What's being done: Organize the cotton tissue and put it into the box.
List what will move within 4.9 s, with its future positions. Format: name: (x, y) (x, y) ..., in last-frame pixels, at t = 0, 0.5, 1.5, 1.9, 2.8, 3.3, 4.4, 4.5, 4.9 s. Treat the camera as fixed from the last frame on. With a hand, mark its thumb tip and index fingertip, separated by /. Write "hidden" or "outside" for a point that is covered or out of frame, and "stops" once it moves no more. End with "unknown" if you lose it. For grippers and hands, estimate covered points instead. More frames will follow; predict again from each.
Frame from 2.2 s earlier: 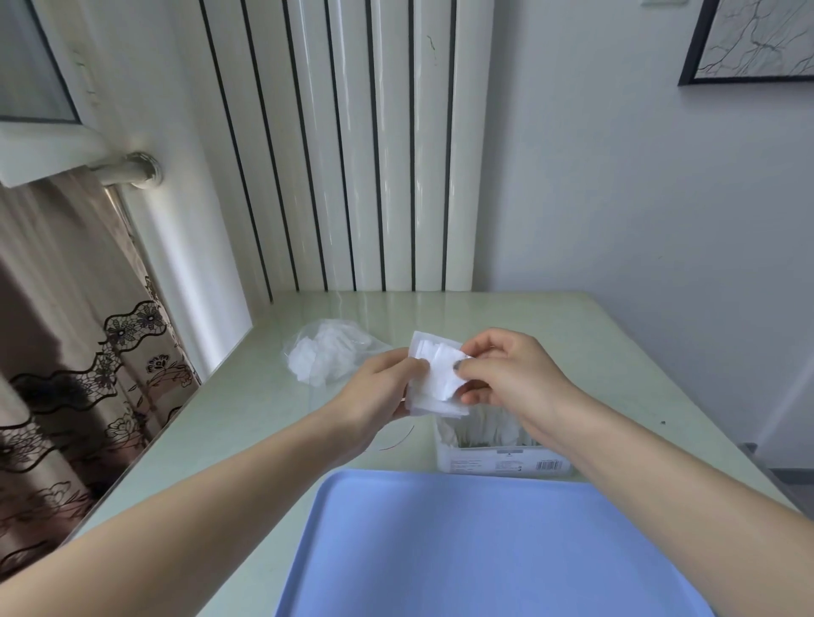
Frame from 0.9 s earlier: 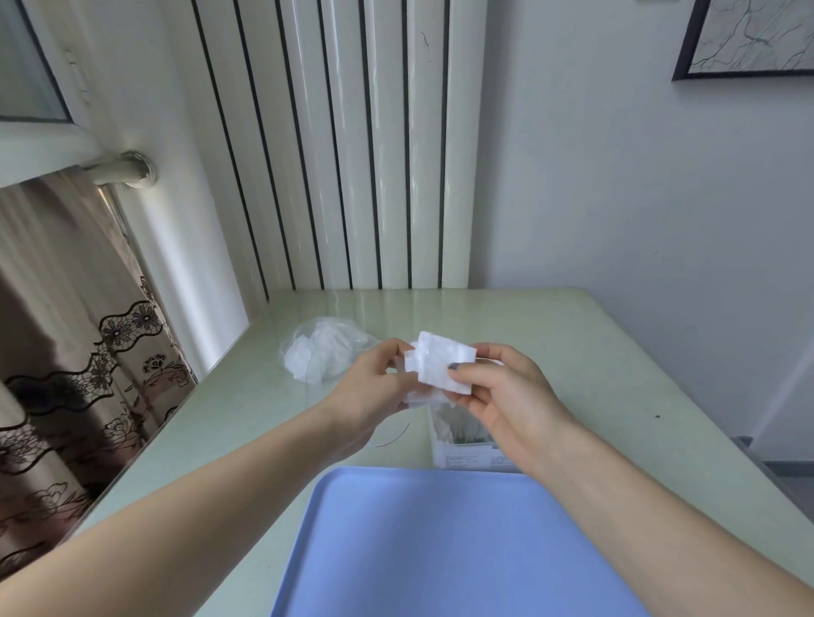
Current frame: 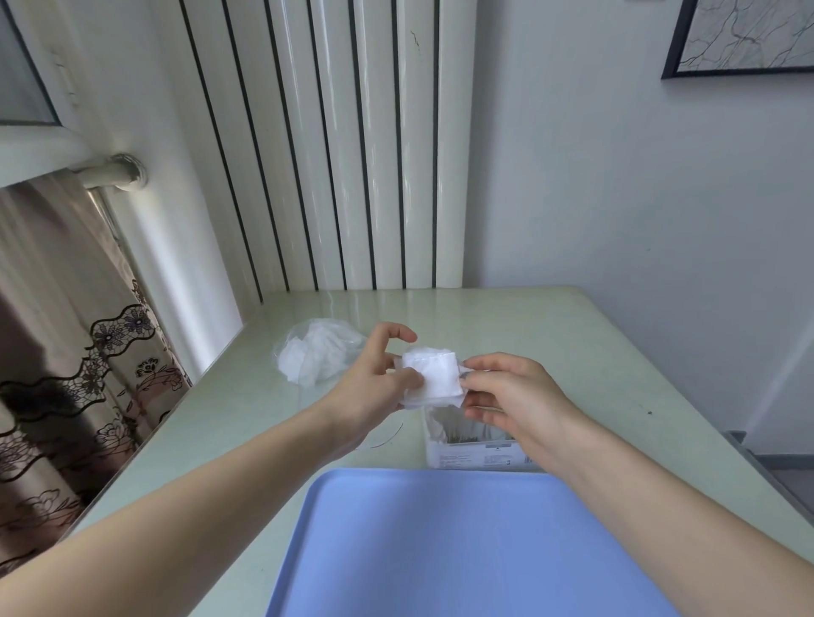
stack of white cotton pads: (434, 378) (438, 376) (449, 371) (463, 382) (446, 403) (448, 412) hidden hidden hidden
clear plastic zip bag: (331, 370) (331, 370) (331, 370) (331, 370) (331, 370) (331, 370) (331, 370) (326, 382) (333, 389)
left hand: (416, 378)/(420, 345) (421, 374)/(432, 371) (444, 368)/(441, 352) (452, 378)/(442, 356) (450, 429)/(429, 399) (436, 438)/(430, 399) (292, 396)/(275, 413) (293, 407)/(286, 420) (288, 378)/(284, 407)
right hand: (462, 384)/(460, 373) (478, 359)/(475, 346) (455, 366)/(470, 369) (471, 381)/(460, 375) (468, 423)/(468, 418) (464, 414)/(463, 418) (357, 458)/(334, 447) (353, 458)/(317, 430) (335, 400)/(319, 380)

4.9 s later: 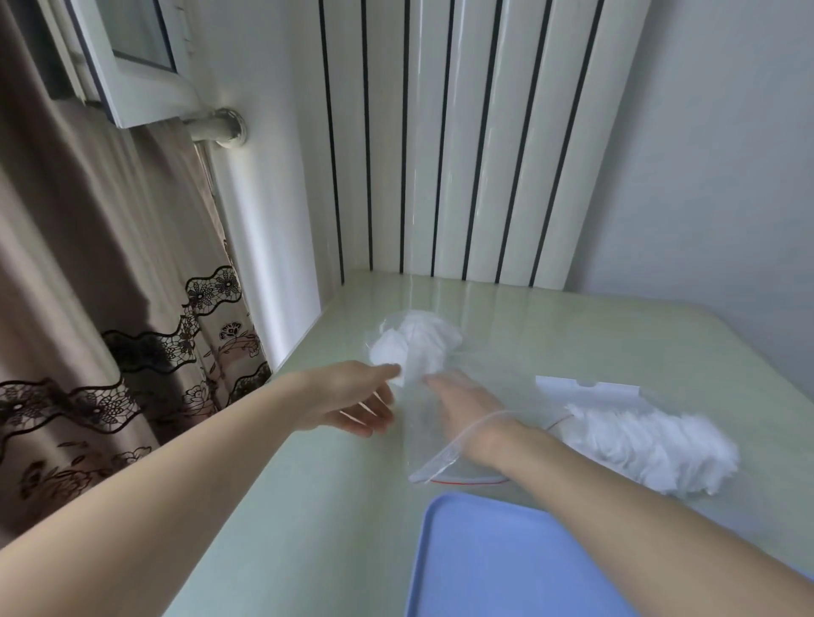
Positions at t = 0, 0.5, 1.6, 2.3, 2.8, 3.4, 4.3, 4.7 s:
stack of white cotton pads: hidden (399, 349) (474, 438) (661, 485) (665, 485) (647, 463) (634, 431) (667, 426)
clear plastic zip bag: (445, 394) (455, 396) (456, 398) (497, 415) stops
left hand: (397, 373)/(389, 405) (379, 353)/(377, 355) (380, 327)/(359, 312) (643, 461)/(624, 448) (644, 481)/(667, 443) (633, 468)/(631, 414) (627, 396)/(631, 422) (654, 420)/(630, 389)
right hand: (443, 405)/(422, 378) (400, 359)/(399, 333) (474, 431)/(472, 429) (680, 498)/(625, 456) (680, 450)/(689, 452) (766, 390)/(778, 381) (687, 432)/(697, 420) (693, 417)/(657, 417)

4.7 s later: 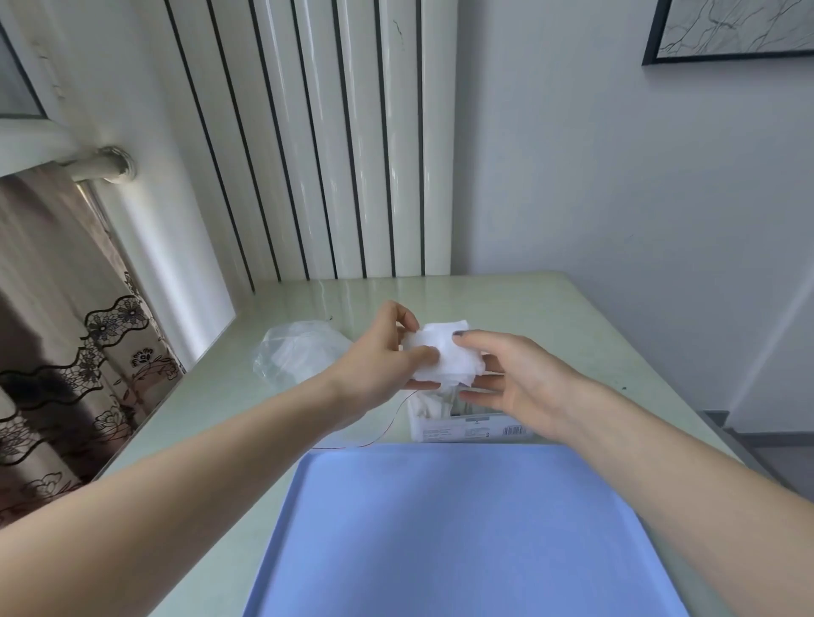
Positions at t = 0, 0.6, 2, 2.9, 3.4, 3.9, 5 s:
stack of white cotton pads: (444, 355) (457, 381) (430, 401) hidden hidden hidden hidden
clear plastic zip bag: (312, 363) (312, 363) (312, 363) (295, 374) (321, 375) (333, 374) (298, 356)
left hand: (434, 352)/(418, 334) (426, 384)/(396, 372) (411, 396)/(407, 391) (264, 398)/(265, 396) (271, 343)/(264, 351) (283, 344)/(272, 353) (414, 390)/(398, 359)
right hand: (454, 344)/(444, 352) (475, 378)/(478, 374) (446, 397)/(444, 413) (336, 435)/(306, 420) (314, 363)/(308, 331) (315, 354)/(309, 342) (413, 388)/(410, 359)

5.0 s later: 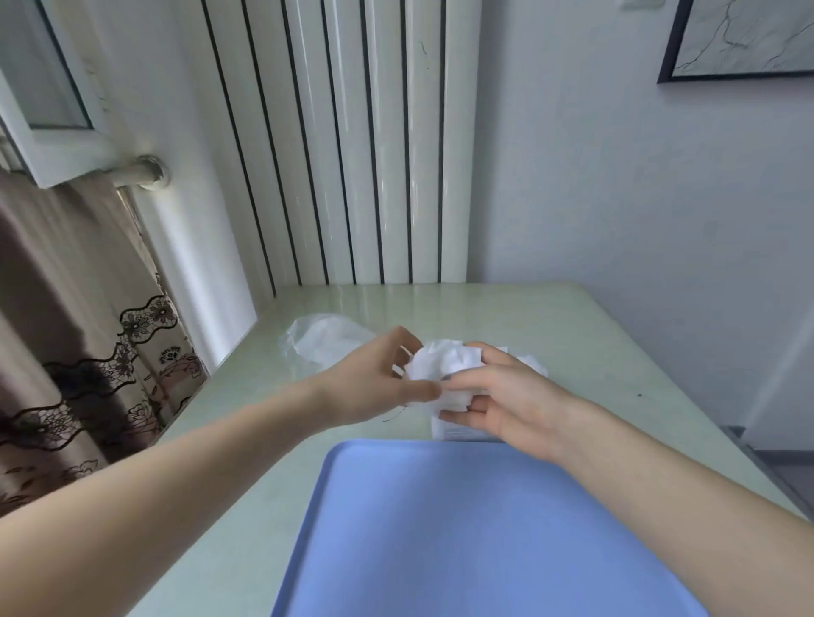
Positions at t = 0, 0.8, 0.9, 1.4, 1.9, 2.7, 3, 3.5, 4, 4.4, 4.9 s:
stack of white cotton pads: (444, 373) (453, 376) (456, 373) (442, 363) (448, 377) (448, 363) (449, 371) (458, 371) (458, 366) (452, 363) (462, 368)
left hand: (442, 387)/(425, 358) (438, 403)/(444, 348) (442, 397)/(446, 348) (436, 362)/(435, 348) (449, 367)/(438, 351) (424, 348)/(432, 353) (428, 372)/(433, 350) (446, 345)/(443, 364) (438, 343)/(438, 348) (425, 347)/(432, 343) (452, 339)/(457, 363)
right hand: (440, 385)/(435, 359) (468, 394)/(460, 374) (467, 385)/(455, 369) (462, 372)/(468, 355) (461, 357)/(458, 354) (494, 340)/(489, 338) (497, 342)/(489, 326) (480, 372)/(481, 348) (481, 384)/(489, 358) (522, 359)/(518, 338) (497, 368)/(496, 346)

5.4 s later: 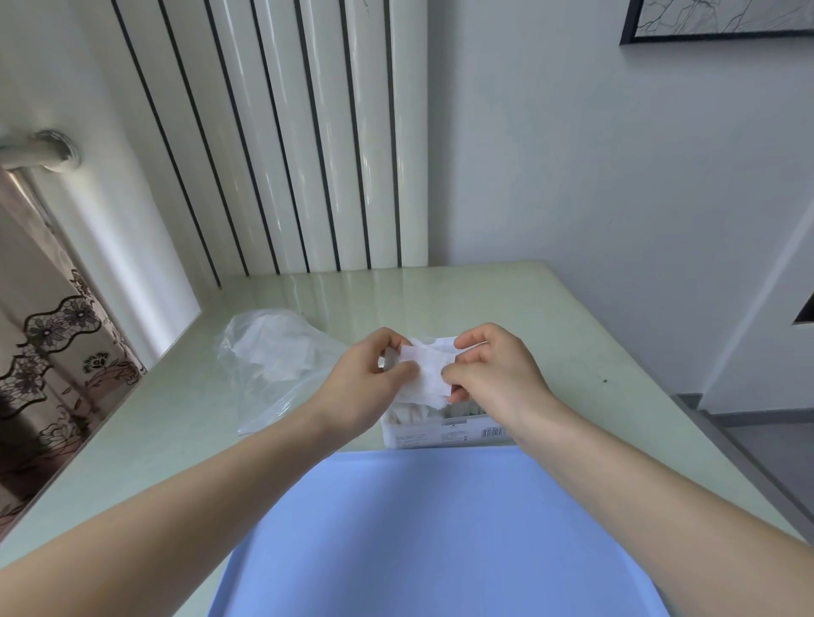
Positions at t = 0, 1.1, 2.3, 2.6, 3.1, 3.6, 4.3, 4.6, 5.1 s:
stack of white cotton pads: (426, 373) (451, 386) (412, 395) (417, 404) hidden hidden hidden hidden hidden
stack of white cotton pads: hidden hidden hidden hidden hidden hidden (274, 373) (319, 414) (393, 399)
clear plastic zip bag: (284, 365) (284, 365) (284, 365) (284, 365) (279, 375) (295, 373) (310, 374) (306, 378) (284, 363)
left hand: (411, 365)/(412, 362) (422, 413)/(431, 404) (409, 414)/(383, 392) (400, 415)/(381, 397) (231, 356)/(212, 342) (240, 347)/(224, 345) (246, 345)/(254, 359) (241, 347)/(222, 343) (375, 412)/(367, 388)
right hand: (454, 375)/(456, 348) (475, 373)/(468, 373) (433, 389)/(432, 397) (434, 394)/(437, 406) (331, 426)/(300, 430) (281, 402)/(277, 370) (274, 377)/(269, 369) (314, 415)/(303, 411) (399, 399)/(376, 381)

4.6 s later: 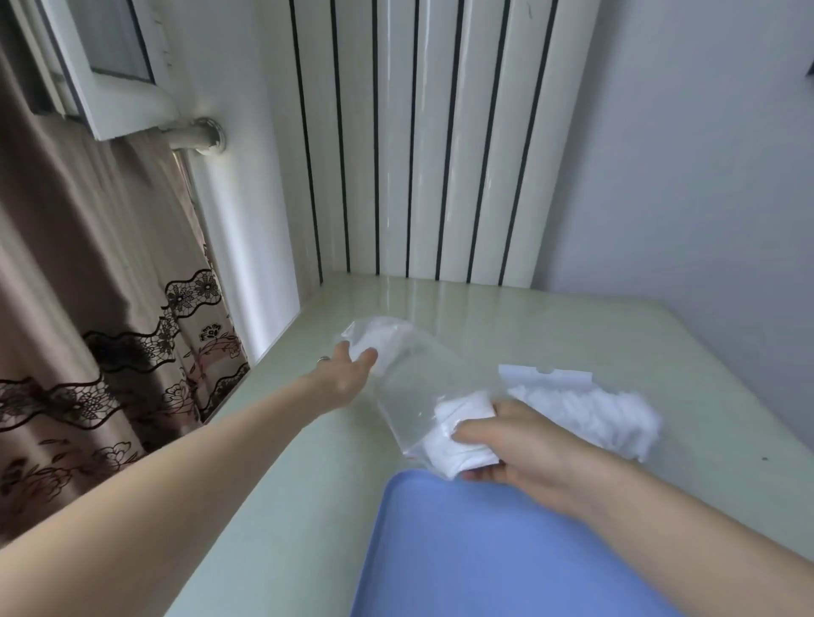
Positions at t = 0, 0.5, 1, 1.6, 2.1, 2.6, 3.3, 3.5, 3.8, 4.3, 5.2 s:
stack of white cotton pads: (459, 435) (577, 445) (588, 431) (582, 429) (588, 436) (604, 410) (616, 429) (607, 437) (598, 443) (599, 446) hidden
clear plastic zip bag: (420, 388) (402, 369) (402, 369) (402, 369) (402, 369) (402, 369) (402, 369) (402, 369) (402, 369) (402, 369) (409, 373)
left hand: (371, 347)/(345, 338) (562, 456)/(540, 424) (556, 445)/(544, 416) (541, 435)/(566, 408) (549, 422)/(586, 405) (590, 404)/(590, 380) (589, 463)/(602, 443) (585, 460)/(598, 445) (574, 463)/(598, 435) (575, 460)/(555, 421) (348, 361)/(323, 337)
right hand: (455, 436)/(440, 428) (588, 447)/(554, 420) (619, 420)/(594, 412) (602, 426)/(584, 417) (598, 428)/(583, 418) (624, 411)/(599, 407) (627, 437)/(630, 429) (633, 433)/(645, 431) (608, 457)/(625, 447) (607, 429)/(621, 443) (457, 425)/(407, 383)

